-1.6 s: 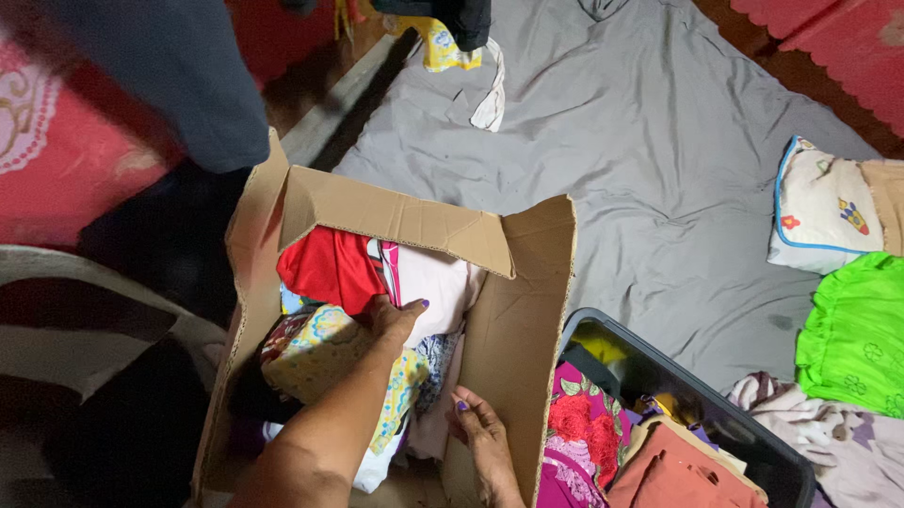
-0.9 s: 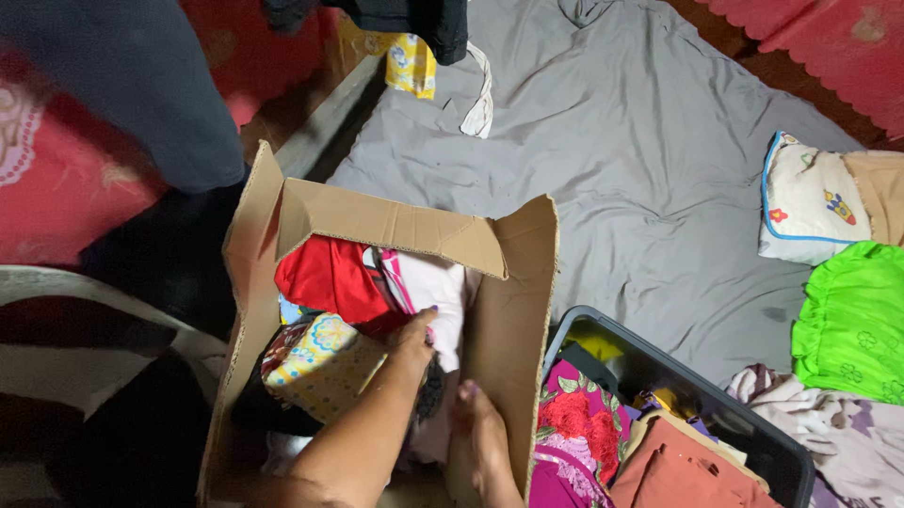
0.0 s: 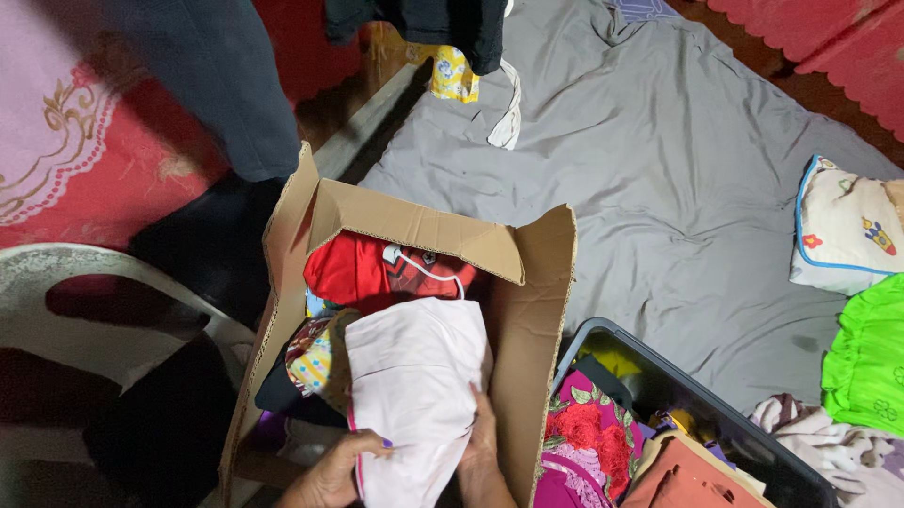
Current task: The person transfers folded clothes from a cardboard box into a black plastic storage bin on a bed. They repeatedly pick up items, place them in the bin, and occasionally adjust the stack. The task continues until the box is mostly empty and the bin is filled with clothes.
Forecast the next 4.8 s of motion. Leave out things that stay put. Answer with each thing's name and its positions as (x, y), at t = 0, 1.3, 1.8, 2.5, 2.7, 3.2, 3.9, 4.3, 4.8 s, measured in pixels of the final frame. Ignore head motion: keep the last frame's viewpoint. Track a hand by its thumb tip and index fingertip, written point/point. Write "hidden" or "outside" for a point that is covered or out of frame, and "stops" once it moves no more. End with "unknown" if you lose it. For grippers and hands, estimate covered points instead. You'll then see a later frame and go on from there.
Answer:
pale pink and magenta folded clothes: (414, 392) (379, 412) (351, 308) (362, 280) (363, 322) (380, 266) (403, 267) (375, 328) (389, 363)
cardboard box: (403, 360) (403, 360) (403, 360) (398, 311) (404, 310) (409, 306) (399, 334) stops
left hand: (381, 445)/(389, 445) (366, 431)/(378, 419) (339, 315)/(352, 308) (359, 310)/(365, 297) (356, 337)/(367, 329) (378, 268)/(390, 259) (396, 311)/(406, 308) (359, 344)/(366, 319) (371, 384)/(389, 356)
right hand: (470, 385)/(441, 384) (444, 397)/(421, 395) (449, 306)/(416, 309) (473, 188)/(495, 159) (449, 243)/(479, 195) (473, 249)/(479, 220) (464, 271)/(437, 274) (444, 313)/(441, 310) (450, 310)/(397, 316)

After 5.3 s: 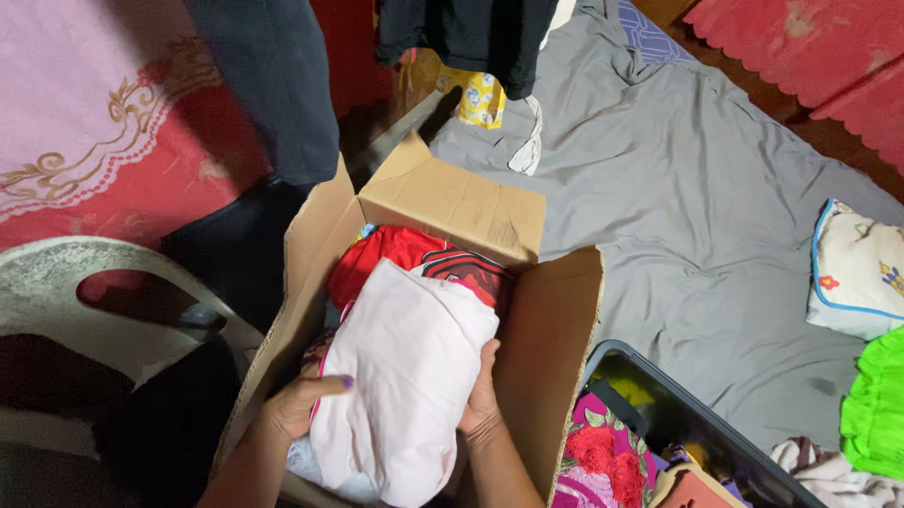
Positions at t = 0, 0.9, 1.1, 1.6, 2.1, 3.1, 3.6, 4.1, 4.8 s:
pale pink and magenta folded clothes: (403, 374) (410, 322) (437, 334) stops
left hand: (349, 375)/(364, 357) (376, 302)/(350, 265) (472, 350)/(460, 306) outside outside unknown
right hand: (501, 340)/(434, 330) (481, 329)/(473, 326) (497, 378)/(504, 343) outside outside unknown

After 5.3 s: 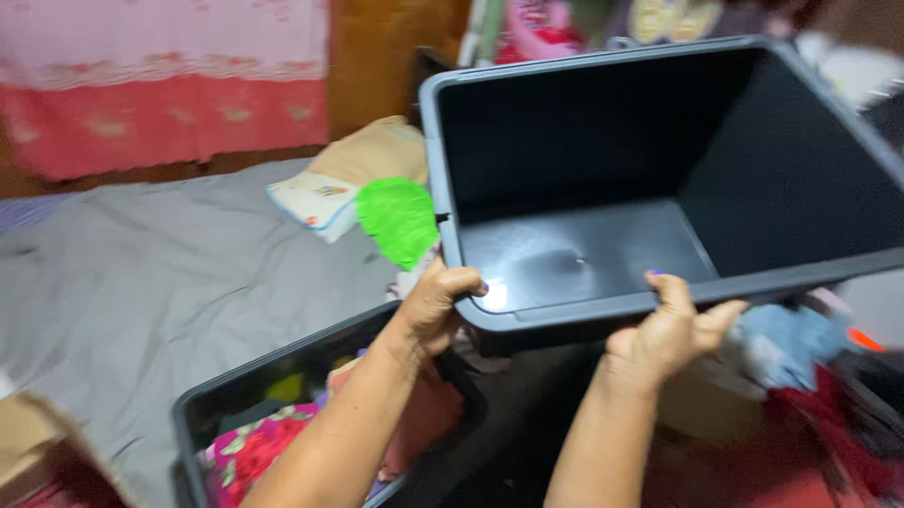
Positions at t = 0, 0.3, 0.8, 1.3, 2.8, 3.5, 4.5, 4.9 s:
black plastic storage bin: (643, 190) (444, 166) (260, 184) (242, 241) (226, 284) stops
left hand: (483, 285)/(484, 265) (324, 256)/(326, 226) (146, 266)/(120, 226) (126, 306)/(102, 276) (35, 356)/(33, 331) outside outside outside
right hand: (657, 283)/(756, 273) (448, 232)/(501, 212) (280, 247)/(321, 233) (244, 282)/(284, 270) (89, 351)/(72, 340) outside outside outside

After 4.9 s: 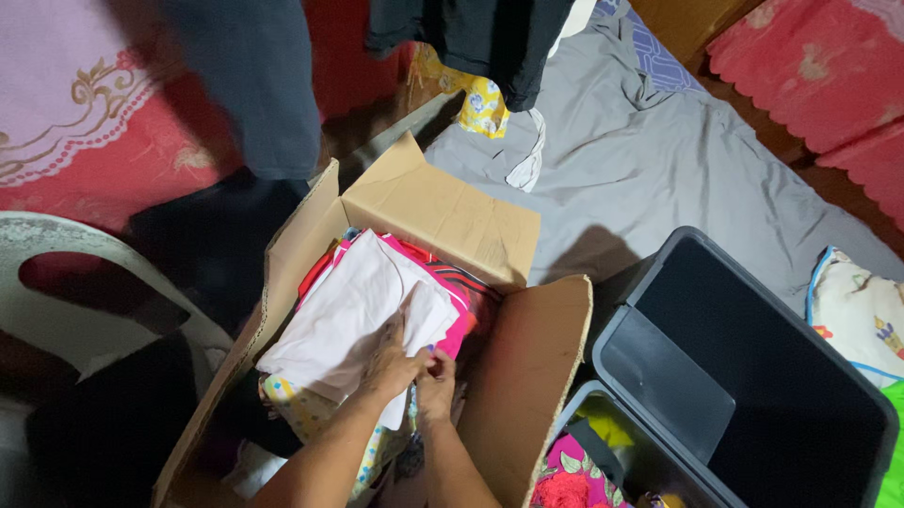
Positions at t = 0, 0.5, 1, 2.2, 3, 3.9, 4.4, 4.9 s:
pale pink and magenta folded clothes: (367, 317) (365, 313) (348, 312) (716, 391) outside (719, 413) (741, 421) (742, 387)
left hand: (430, 350)/(398, 305) (390, 323)/(386, 322) (368, 316)/(376, 330) (804, 461)/(815, 404) (746, 501)/(714, 417) (773, 392)/(731, 371) (786, 404)/(758, 395) (826, 384)/(813, 382)
right hand: (419, 361)/(431, 349) (439, 353)/(448, 341) (367, 355)/(362, 343) (688, 452)/(656, 429) outside (858, 496)/(783, 447) (836, 478)/(789, 439) (802, 455)/(756, 431)

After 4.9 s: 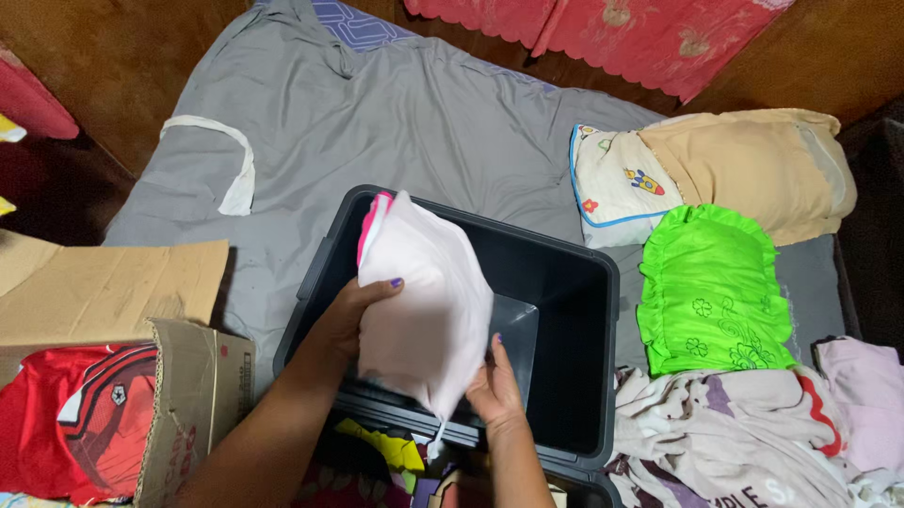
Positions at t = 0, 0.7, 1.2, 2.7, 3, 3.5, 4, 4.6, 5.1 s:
pale pink and magenta folded clothes: (421, 303) (425, 328) (416, 337) (403, 311) stops
red jersey with black stripes: (113, 416) (113, 416) (113, 416) (113, 416) (88, 417) (104, 414) (139, 399) (160, 398) (170, 394)
red shorts with white piping: (35, 416) (35, 416) (35, 416) (35, 416) (35, 416) (35, 416) (35, 416) (81, 421) (83, 416)
left hand: (398, 285)/(418, 280) (382, 312)/(376, 281) (362, 330)/(346, 293) (118, 442)/(136, 439) (104, 437)/(134, 423) (87, 437)/(97, 429) outside (72, 434)/(92, 455) (74, 437)/(85, 447)
right hand: (495, 332)/(468, 329) (475, 335)/(470, 333) (459, 362)/(505, 357) (81, 470)/(82, 421) (48, 451)/(62, 399) outside/(91, 417) (133, 397)/(133, 364) (148, 393)/(155, 362) (162, 389)/(177, 357)

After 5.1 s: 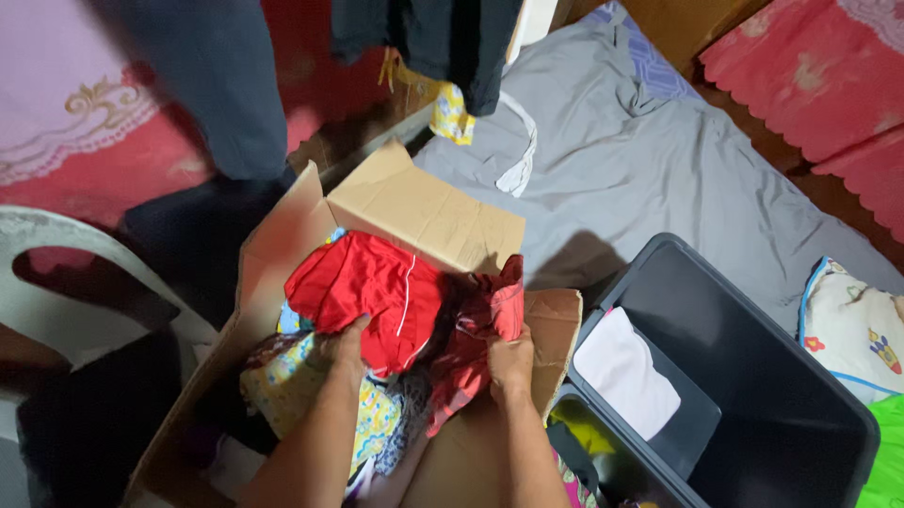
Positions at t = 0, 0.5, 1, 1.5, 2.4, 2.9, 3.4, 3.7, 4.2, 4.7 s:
red shorts with white piping: (367, 296) (367, 291) (370, 294) (374, 292) (466, 386) (544, 459) outside outside outside outside
left hand: (369, 312)/(357, 320) (368, 298)/(341, 323) (353, 325)/(345, 328) (344, 305)/(340, 299) (569, 495)/(570, 396) (466, 366)/(472, 347) (684, 429)/(687, 407) outside outside outside/(642, 498)
right hand: (492, 334)/(505, 314) (492, 331)/(501, 309) (491, 334)/(497, 311) (490, 335)/(498, 312) (572, 476)/(570, 392) (624, 455)/(592, 392) outside/(702, 472) outside outside outside

